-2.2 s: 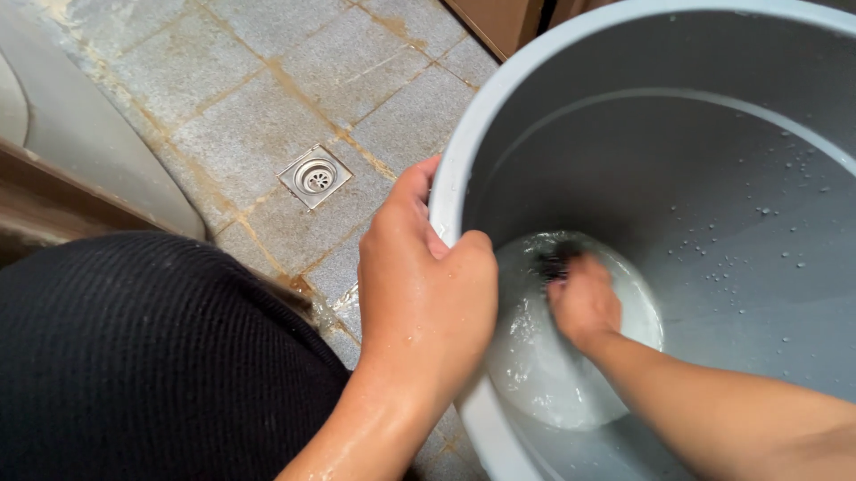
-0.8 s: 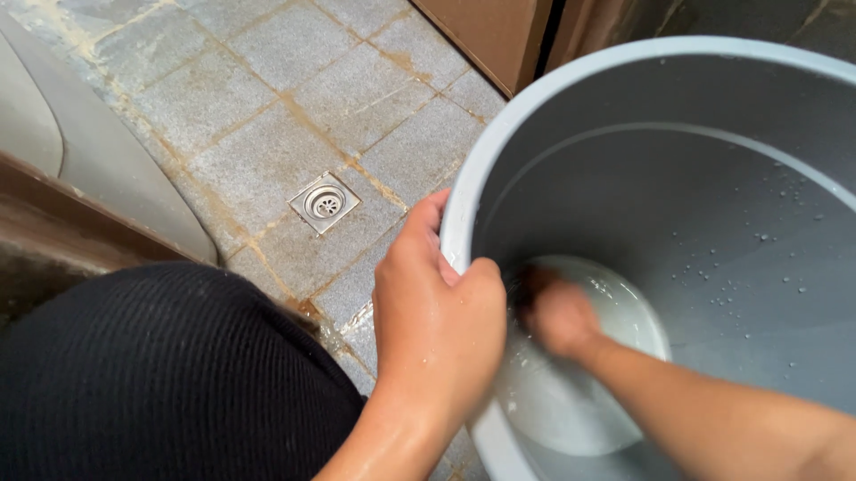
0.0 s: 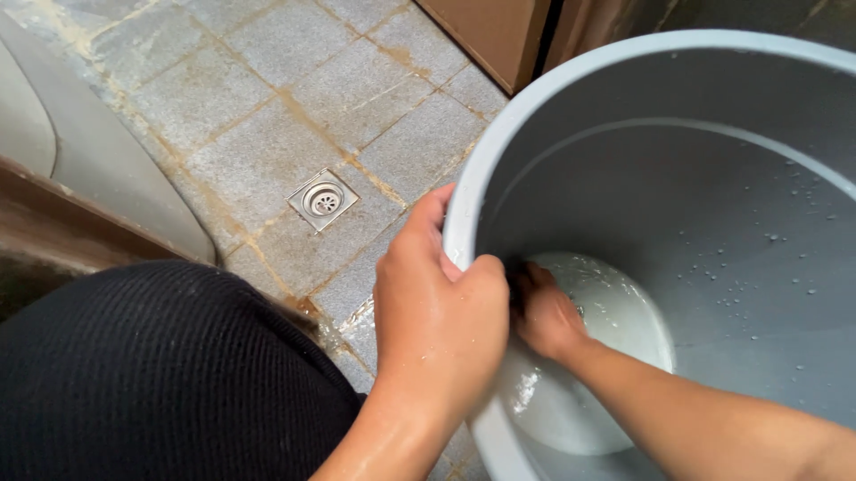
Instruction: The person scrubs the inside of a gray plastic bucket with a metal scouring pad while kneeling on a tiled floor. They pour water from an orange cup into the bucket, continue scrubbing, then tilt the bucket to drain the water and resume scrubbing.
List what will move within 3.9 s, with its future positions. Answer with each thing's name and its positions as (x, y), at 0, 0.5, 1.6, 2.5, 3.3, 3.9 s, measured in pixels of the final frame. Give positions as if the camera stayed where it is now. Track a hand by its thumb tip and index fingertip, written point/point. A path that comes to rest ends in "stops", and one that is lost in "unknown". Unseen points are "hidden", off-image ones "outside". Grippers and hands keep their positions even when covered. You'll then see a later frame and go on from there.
metal scouring pad: (519, 286) (608, 320) (555, 279) (534, 279) (521, 298) (616, 303)
right hand: (522, 303)/(526, 270) (605, 298)/(638, 293) (567, 299)/(565, 279) (543, 277)/(545, 263) (514, 307)/(516, 289) (619, 311)/(626, 295)

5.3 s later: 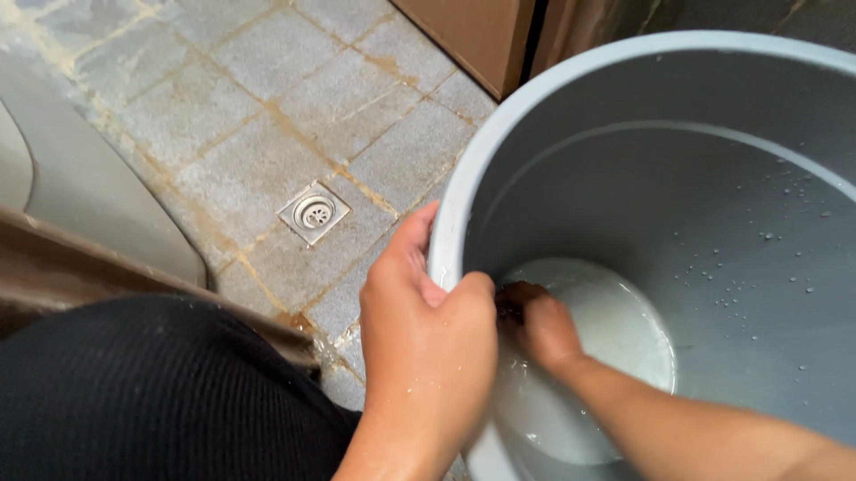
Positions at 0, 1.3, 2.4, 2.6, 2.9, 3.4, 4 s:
metal scouring pad: (511, 305) (505, 301) (597, 276) (557, 279) (529, 288) (607, 286) (533, 282)
gray plastic bucket: (655, 265) (672, 252) (662, 245) (659, 244) (656, 245) (654, 240) (660, 254)
left hand: (469, 277)/(459, 200) (478, 278)/(466, 200) (475, 274)/(466, 197) (480, 269)/(470, 195) (484, 270)/(476, 196) (481, 274)/(472, 197) (473, 273)/(462, 205)
right hand: (516, 314)/(509, 293) (516, 313)/(508, 296) (595, 287)/(606, 273) (547, 296)/(564, 282) (530, 298)/(534, 279) (593, 287)/(613, 272) (540, 299)/(534, 277)

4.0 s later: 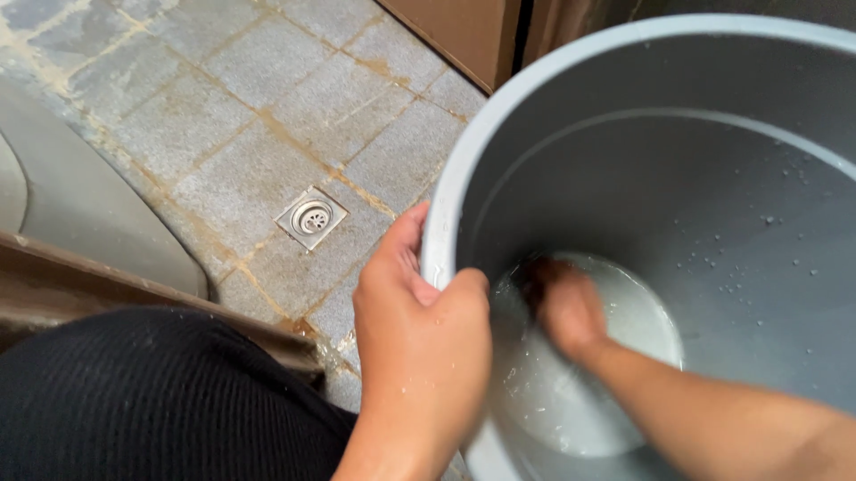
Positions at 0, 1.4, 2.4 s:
metal scouring pad: (532, 281) (595, 277) (505, 312)
right hand: (539, 298)/(533, 275) (599, 279)/(600, 265) (519, 324)/(504, 306)

